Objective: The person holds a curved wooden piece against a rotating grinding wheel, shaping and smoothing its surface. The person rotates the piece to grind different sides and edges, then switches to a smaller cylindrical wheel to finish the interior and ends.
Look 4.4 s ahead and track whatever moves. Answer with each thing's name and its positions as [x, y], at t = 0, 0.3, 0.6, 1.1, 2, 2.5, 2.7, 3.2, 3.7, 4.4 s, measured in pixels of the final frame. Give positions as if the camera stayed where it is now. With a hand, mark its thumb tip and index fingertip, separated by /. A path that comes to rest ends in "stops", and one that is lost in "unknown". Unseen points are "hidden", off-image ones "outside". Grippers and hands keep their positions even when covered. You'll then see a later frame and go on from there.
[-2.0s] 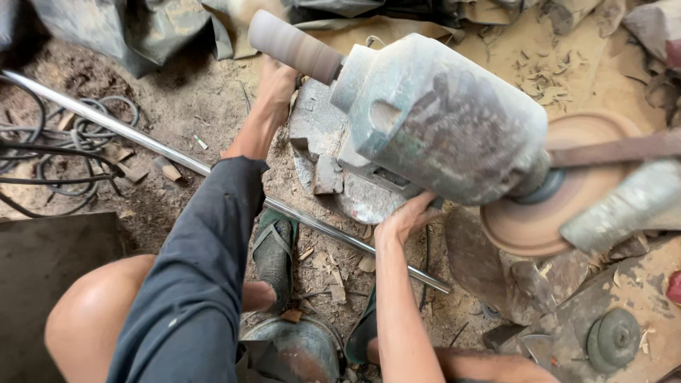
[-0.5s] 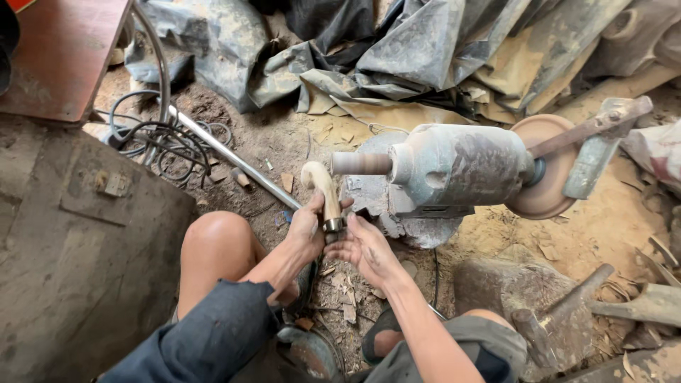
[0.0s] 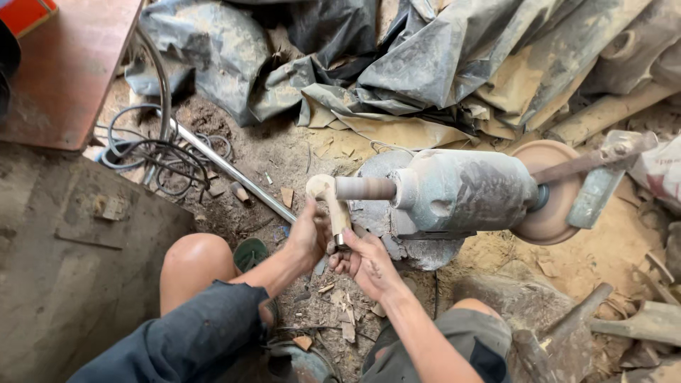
curved wooden handle with metal ferrule: [335, 209] [346, 216] [351, 214] [349, 194] [369, 234] [370, 184] [370, 179] [369, 196] [367, 238] [368, 207]
left hand: [309, 197]/[334, 209] [332, 187]/[343, 191] [331, 186]/[345, 187] [330, 175]/[344, 177] [350, 209]/[361, 209] [352, 168]/[359, 171] [351, 162]/[365, 164] [349, 172]/[358, 176] [346, 212]/[365, 213] [350, 181]/[361, 180]
right hand: [344, 231]/[333, 236] [360, 237]/[339, 237] [371, 230]/[345, 229] [366, 212]/[348, 213] [383, 247]/[358, 238] [386, 202]/[374, 206] [381, 201]/[372, 202] [386, 211]/[368, 213] [384, 258]/[360, 263] [387, 220]/[364, 223]

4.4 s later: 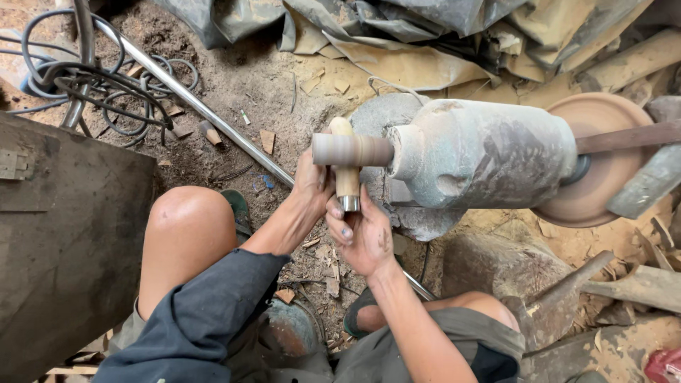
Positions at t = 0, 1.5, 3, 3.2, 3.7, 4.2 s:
curved wooden handle with metal ferrule: [347, 167] [336, 170] [336, 199] [335, 188] [326, 127] [330, 178]
left hand: [326, 133]/[340, 132] [308, 135]/[318, 135] [306, 163]/[319, 159] [308, 152]/[320, 152] [299, 99]/[323, 100] [305, 139]/[325, 138]
right hand: [368, 185]/[340, 188] [356, 187]/[324, 185] [354, 228]/[326, 236] [355, 212]/[327, 219] [343, 160]/[325, 167] [350, 203]/[323, 210]

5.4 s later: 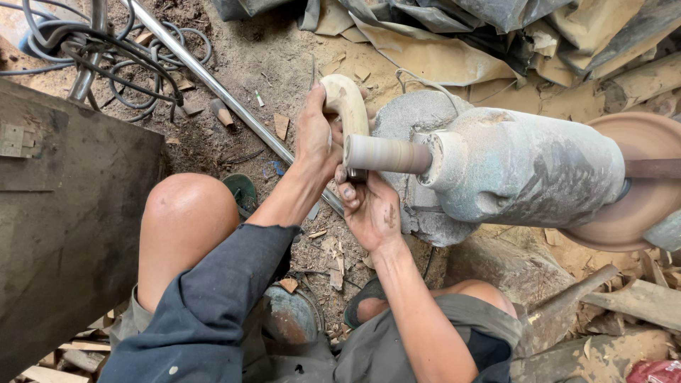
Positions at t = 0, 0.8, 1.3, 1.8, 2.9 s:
curved wooden handle with metal ferrule: [353, 120] [351, 164] [344, 178] [353, 122] [355, 184]
left hand: [314, 83]/[351, 86] [316, 118]/[342, 118] [302, 134]/[337, 140] [310, 88]/[355, 93] [312, 138]/[352, 138]
right hand: [368, 163]/[351, 160] [369, 202]/[341, 204] [365, 217]/[336, 216] [370, 168]/[351, 166] [372, 222]/[343, 228]

